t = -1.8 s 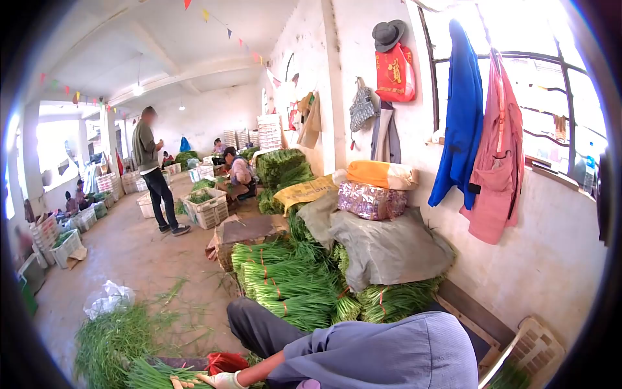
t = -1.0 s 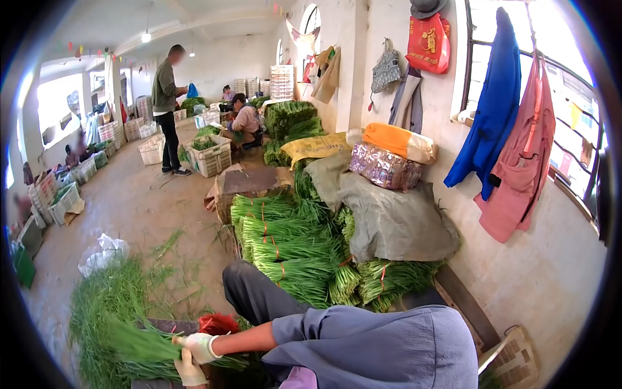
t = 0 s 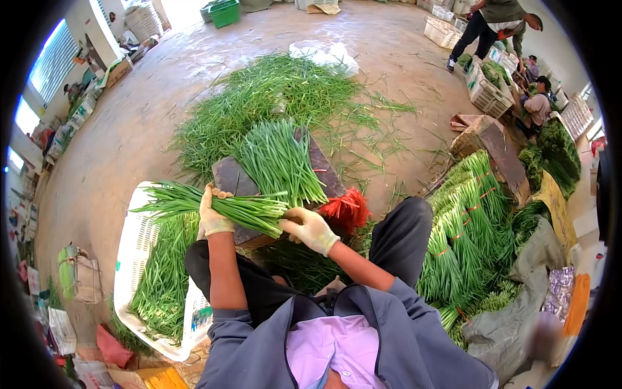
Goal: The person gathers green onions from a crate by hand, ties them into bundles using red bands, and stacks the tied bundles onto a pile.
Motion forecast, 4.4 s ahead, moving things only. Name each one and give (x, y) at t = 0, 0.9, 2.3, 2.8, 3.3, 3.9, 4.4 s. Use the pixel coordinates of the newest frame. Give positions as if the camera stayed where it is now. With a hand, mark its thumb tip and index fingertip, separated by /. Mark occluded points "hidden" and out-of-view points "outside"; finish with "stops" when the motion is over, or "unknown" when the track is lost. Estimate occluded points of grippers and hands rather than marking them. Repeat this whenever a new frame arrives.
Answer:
handful of green onions: (220, 205) (212, 206) stops
left hand: (205, 187)/(209, 185) (202, 192)/(203, 187) (203, 191)/(205, 181) (204, 189)/(208, 185) (194, 189)/(199, 186) (199, 187)/(204, 187) (182, 195)/(189, 190)
right hand: (285, 223)/(285, 221) (280, 234)/(285, 234) (268, 219)/(269, 211) (272, 220)/(271, 214) (274, 226)/(277, 212) (281, 209)/(285, 200) (323, 257)/(320, 250)

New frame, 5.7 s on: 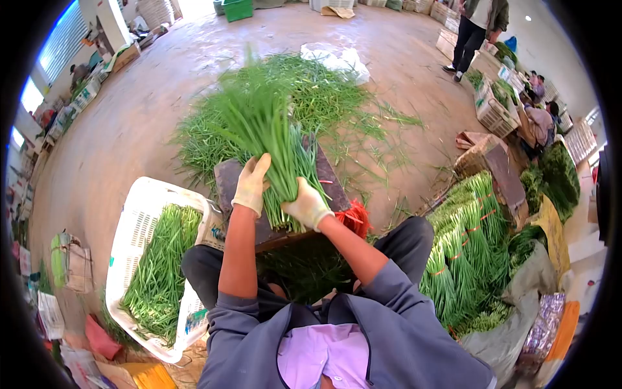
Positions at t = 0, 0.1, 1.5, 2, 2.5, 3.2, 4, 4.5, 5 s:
large bunch of green onions: (305, 163) (305, 163) (297, 158) (299, 162) (297, 157) (291, 157) (296, 156) (316, 185) (314, 186)
red band: (326, 182) (326, 182) (326, 182) (326, 182) (326, 182) (326, 182) (319, 186) (269, 191) (279, 191)
left hand: (264, 156)/(268, 155) (256, 168)/(248, 171) (305, 188)/(264, 190) (305, 193)/(269, 190) (304, 192)/(268, 189) (304, 197)/(266, 179) (307, 201)/(270, 180) (305, 226)/(281, 188) (305, 225)/(284, 192)
right hand: (283, 203)/(295, 182) (284, 192)/(300, 174) (303, 198)/(304, 190) (315, 200)/(317, 188) (309, 216)/(311, 210) (307, 223)/(306, 218) (324, 189)/(323, 187) (325, 227)/(325, 221) (316, 216)/(311, 210)

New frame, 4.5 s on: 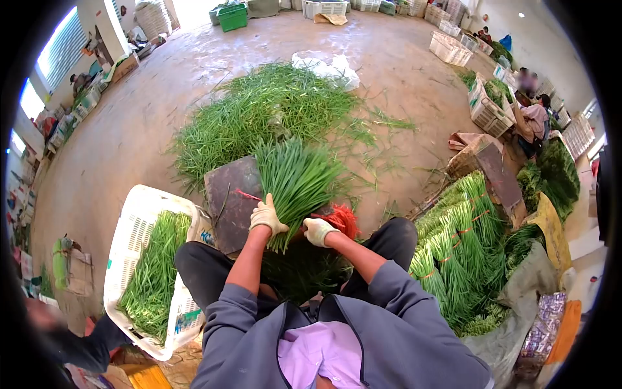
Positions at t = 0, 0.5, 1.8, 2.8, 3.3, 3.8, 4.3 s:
large bunch of green onions: (292, 190) (290, 190) (291, 184) (279, 189) (299, 184) (298, 184) (302, 189)
red band: (251, 196) (257, 196) (260, 193) (257, 210) (276, 204) stops
left hand: (287, 230)/(264, 193) (286, 229)/(268, 197) (293, 225)/(266, 200) (253, 205)/(250, 205) (273, 205)/(271, 206) (273, 207)/(271, 206) (267, 205)/(270, 206)
right hand: (307, 231)/(308, 225) (295, 220)/(291, 215) (285, 216)/(285, 213) (282, 211)/(283, 211) (279, 208)/(283, 209) (279, 210)/(282, 211) (278, 211)/(281, 213)

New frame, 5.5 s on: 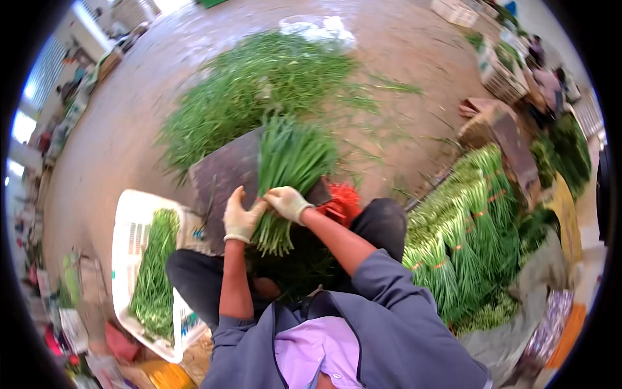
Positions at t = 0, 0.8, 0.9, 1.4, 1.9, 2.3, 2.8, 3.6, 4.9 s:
large bunch of green onions: (287, 175) (256, 182) (257, 183) (261, 182) (256, 184) (256, 183) (257, 183) (255, 184) (225, 205)
red band: (262, 198) (256, 204) (257, 204) (264, 204) (260, 205) (256, 209) (256, 207) (255, 207) (236, 217)
left hand: (265, 203)/(241, 189) (263, 215)/(264, 206) (262, 214)/(263, 207) (261, 209)/(257, 206) (257, 209)/(260, 205) (263, 221)/(235, 214) (258, 220)/(242, 214) (258, 220)/(241, 213) (238, 244)/(246, 222)
right hand: (264, 196)/(264, 202) (275, 203)/(278, 201) (272, 207)/(274, 204) (271, 212)/(281, 216) (275, 231)/(284, 228) (262, 241)/(270, 234) (273, 214)/(280, 212) (265, 228)/(279, 226) (255, 211)/(251, 213)

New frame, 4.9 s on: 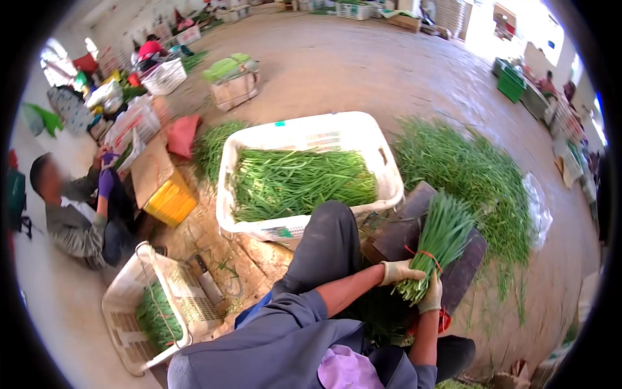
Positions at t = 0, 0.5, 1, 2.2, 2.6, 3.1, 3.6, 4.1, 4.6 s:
large bunch of green onions: (435, 243) (492, 244) (454, 281) (429, 288) (474, 239) (453, 250) stops
red band: (429, 257) (442, 244) hidden hidden (431, 265) (438, 252) stops
left hand: (425, 276)/(431, 268) (430, 270)/(453, 245) (427, 266)/(438, 249) (422, 279)/(435, 259) (427, 274)/(438, 253) (429, 265)/(425, 229) (426, 272)/(426, 238) (427, 271)/(425, 238) (436, 267)/(427, 241)
right hand: (435, 269)/(427, 263) (435, 271)/(452, 252) (422, 288)/(433, 272) (431, 277)/(436, 266) (434, 267)/(434, 256) (431, 272)/(428, 276) (437, 266)/(442, 267) (454, 261)/(450, 264) (442, 268)/(439, 267)

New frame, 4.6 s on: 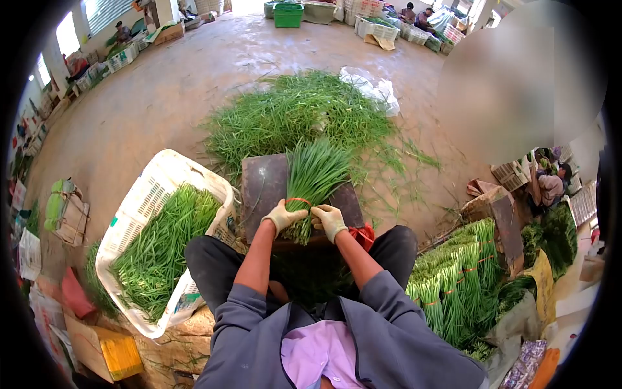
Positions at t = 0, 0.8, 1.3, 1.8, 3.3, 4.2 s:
large bunch of green onions: (309, 183) (310, 185) (310, 184) (310, 185) (309, 186) (326, 191)
red band: (299, 200) (299, 200) (300, 199) (302, 200) (299, 199) (322, 207)
left hand: (307, 213)/(286, 199) (304, 207)/(284, 201) (304, 207)/(283, 201) (304, 211)/(282, 201) (283, 210)/(283, 207) (294, 207)/(295, 200)
right hand: (313, 208)/(311, 209) (307, 220)/(310, 211) (301, 223)/(304, 218) (302, 235)/(303, 230) (299, 212)/(307, 212) (326, 226)/(333, 227)

